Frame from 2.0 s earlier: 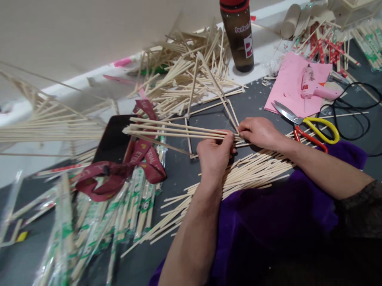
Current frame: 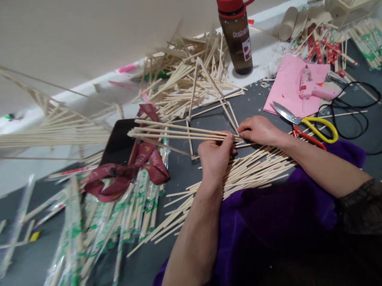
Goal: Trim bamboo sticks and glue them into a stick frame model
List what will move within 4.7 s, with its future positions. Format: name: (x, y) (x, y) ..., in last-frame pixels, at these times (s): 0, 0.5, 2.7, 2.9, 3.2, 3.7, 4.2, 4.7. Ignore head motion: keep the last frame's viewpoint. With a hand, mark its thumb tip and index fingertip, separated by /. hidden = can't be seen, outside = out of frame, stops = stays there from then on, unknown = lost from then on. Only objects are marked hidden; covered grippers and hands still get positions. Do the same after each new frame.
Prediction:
bamboo stick: (186, 128) (187, 129) (173, 141) (170, 141) (168, 142) (170, 138) stops
left hand: (232, 135)/(232, 136) (232, 135)/(233, 136) (225, 149)/(225, 149) (222, 148)/(223, 148) (219, 149)/(224, 154) (221, 154)/(223, 160) (172, 169)/(181, 173) (135, 156)/(123, 139)

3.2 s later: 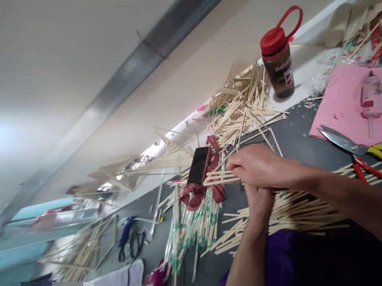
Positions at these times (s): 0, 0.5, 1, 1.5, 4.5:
left hand: (266, 177)/(270, 181) (269, 184)/(270, 190) (234, 205)/(239, 206) (211, 189)/(204, 174) unknown

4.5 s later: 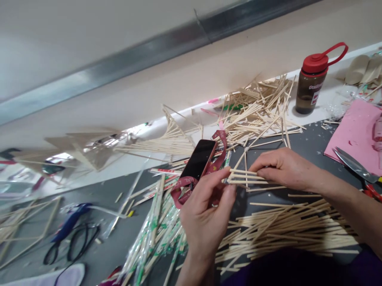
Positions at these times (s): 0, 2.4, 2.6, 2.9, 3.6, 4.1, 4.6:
right hand: (258, 173)/(247, 180) (260, 172)/(252, 180) (260, 172)/(252, 182) (260, 173)/(253, 181) (259, 174)/(254, 180) (261, 174)/(253, 181) (263, 172)/(256, 179)

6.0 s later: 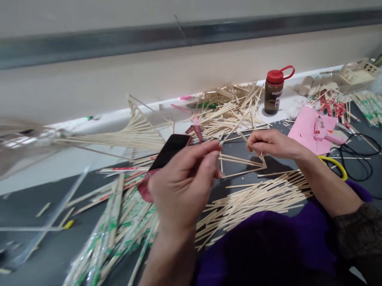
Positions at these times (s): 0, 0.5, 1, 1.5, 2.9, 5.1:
bamboo stick: (241, 141) (264, 149) (283, 162) (293, 196) (278, 158) hidden
scissors with red and yellow handles: (319, 159) (319, 159) (319, 159) (319, 159) (323, 158) (256, 144)
left hand: (218, 154)/(221, 144) (263, 145)/(264, 139) (287, 144)/(283, 145) (304, 164)/(292, 163) (285, 155)/(277, 155) unknown
right hand: (252, 148)/(250, 152) (262, 151)/(261, 155) (287, 138)/(281, 141) (288, 142)/(286, 144) (327, 195)/(322, 146) (267, 167)/(256, 143)

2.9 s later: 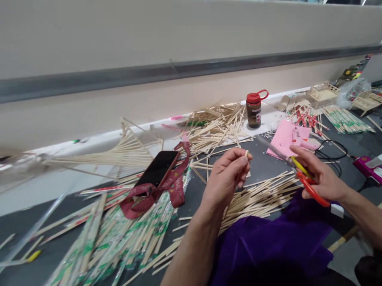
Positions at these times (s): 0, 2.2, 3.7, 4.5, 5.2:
bamboo stick: (247, 162) hidden (223, 165) (208, 158) (209, 156)
scissors with red and yellow handles: (290, 160) (228, 152) (246, 153) (246, 146) (245, 146)
right hand: (294, 191)/(287, 150) (238, 170)/(228, 151) (255, 163)/(239, 150) (251, 159)/(237, 147) (252, 155)/(239, 146)

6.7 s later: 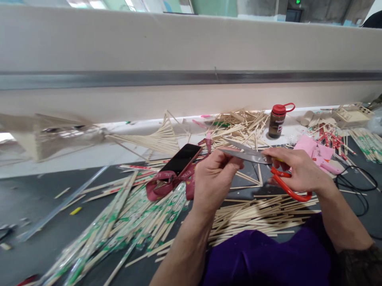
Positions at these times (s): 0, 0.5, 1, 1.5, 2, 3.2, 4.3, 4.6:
bamboo stick: (234, 163) (233, 162) (233, 161) (232, 160) (236, 165) (241, 160) (237, 158) (240, 159)
scissors with red and yellow handles: (265, 160) (263, 160) (267, 164) (266, 155) (274, 159) (270, 156) (268, 153) (272, 155)
left hand: (242, 158)/(244, 159) (255, 161)/(250, 165) (260, 166)/(248, 174) (246, 157)/(249, 162) (264, 163)/(258, 181) (247, 159)/(246, 166) (242, 153)/(242, 158) (245, 158)/(245, 165)
right hand: (268, 178)/(261, 157) (262, 191)/(257, 158) (268, 195)/(260, 160) (263, 180)/(262, 151) (272, 184)/(266, 155) (266, 183)/(263, 154) (265, 177)/(263, 153) (270, 179)/(266, 153)

